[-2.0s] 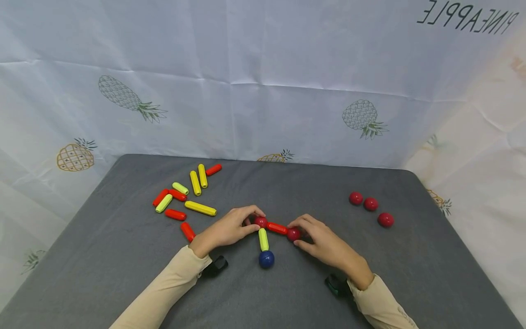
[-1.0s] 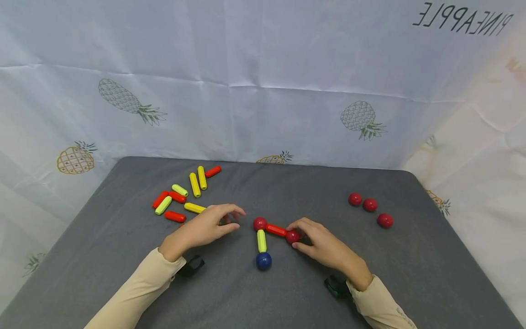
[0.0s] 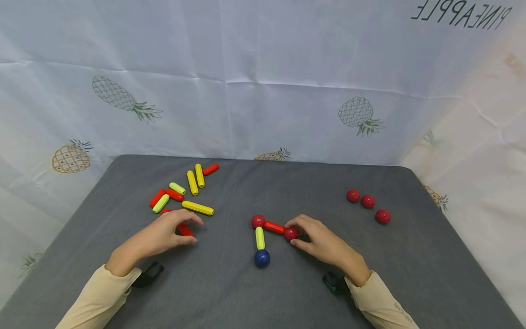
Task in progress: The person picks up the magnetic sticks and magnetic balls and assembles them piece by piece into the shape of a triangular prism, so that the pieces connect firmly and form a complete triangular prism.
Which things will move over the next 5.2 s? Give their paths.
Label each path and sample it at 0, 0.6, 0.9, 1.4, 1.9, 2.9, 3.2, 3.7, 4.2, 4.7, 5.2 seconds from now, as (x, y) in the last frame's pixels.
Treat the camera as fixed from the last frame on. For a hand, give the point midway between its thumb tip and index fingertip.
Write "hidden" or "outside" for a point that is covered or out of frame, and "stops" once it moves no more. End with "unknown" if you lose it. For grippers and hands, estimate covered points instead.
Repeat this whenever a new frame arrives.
red magnetic stick: (186, 231) (189, 235) (192, 235) (202, 233) (211, 234) (238, 240) (250, 243) (268, 246) (273, 249) stops
left hand: (196, 238) (191, 241) (194, 241) (205, 238) (214, 238) (242, 246) (256, 247) (275, 251) (280, 254) (277, 257) (260, 265)

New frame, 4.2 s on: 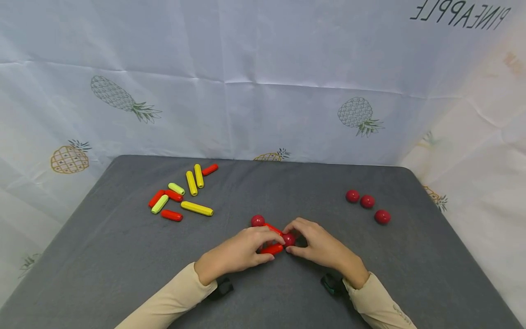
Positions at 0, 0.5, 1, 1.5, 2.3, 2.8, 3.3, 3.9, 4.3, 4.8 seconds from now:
left hand: (279, 255) (276, 257) (259, 265) (261, 264) (260, 262) (260, 262) (258, 260) (252, 252) (240, 240) (219, 225)

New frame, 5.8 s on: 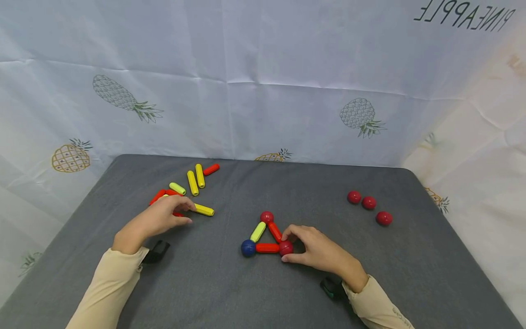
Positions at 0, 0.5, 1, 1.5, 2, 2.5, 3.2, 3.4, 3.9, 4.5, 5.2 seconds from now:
red magnetic stick: (177, 216) (174, 216) (180, 218) (185, 219) (202, 222) (217, 224) (230, 223) (235, 221) (251, 223) (269, 229) (285, 237)
left hand: (190, 220) (179, 224) (185, 226) (186, 226) (205, 227) (218, 228) (232, 227) (237, 226) (253, 227) (271, 233) (287, 241)

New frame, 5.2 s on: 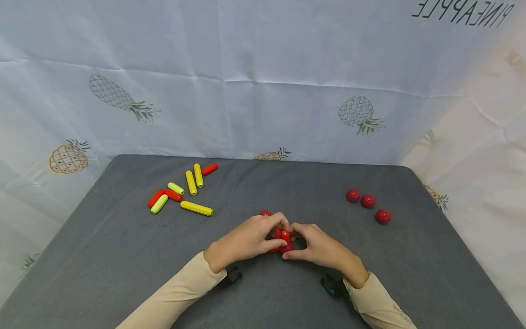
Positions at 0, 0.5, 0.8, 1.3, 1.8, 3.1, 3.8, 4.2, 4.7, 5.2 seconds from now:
left hand: (286, 241) (290, 242) (290, 242) (277, 236) (261, 219) (226, 179) (218, 169) (215, 170) (215, 173) (218, 175)

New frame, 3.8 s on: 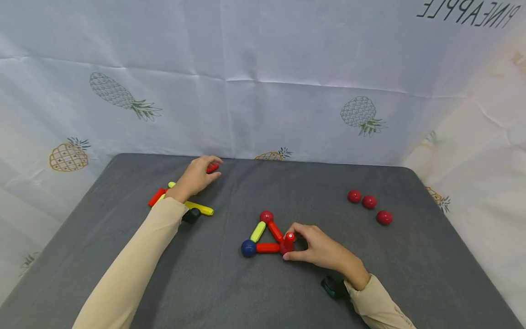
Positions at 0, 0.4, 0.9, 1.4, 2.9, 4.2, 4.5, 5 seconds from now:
red magnetic stick: (212, 168) (213, 168) (215, 172) (217, 174) (229, 188) (238, 214) (244, 220) (249, 233)
left hand: (219, 169) (216, 170) (216, 173) (219, 174) (232, 190) (243, 218) (247, 227) (252, 239)

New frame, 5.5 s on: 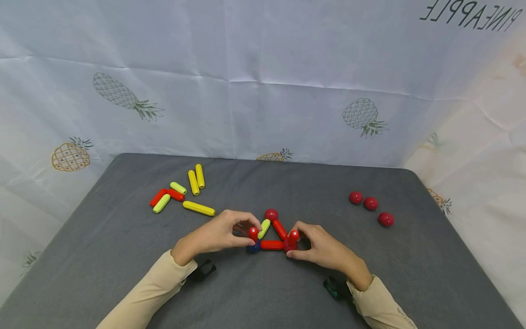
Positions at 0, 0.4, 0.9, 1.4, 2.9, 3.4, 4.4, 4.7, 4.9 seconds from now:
red magnetic ball: (385, 219) (385, 219) (385, 219) (385, 219) (385, 219) (385, 219) (361, 218) (351, 216) (346, 216)
right hand: (289, 251) (288, 251) (300, 242) (334, 228) (376, 218) (380, 221) (357, 223) (349, 222) (344, 221)

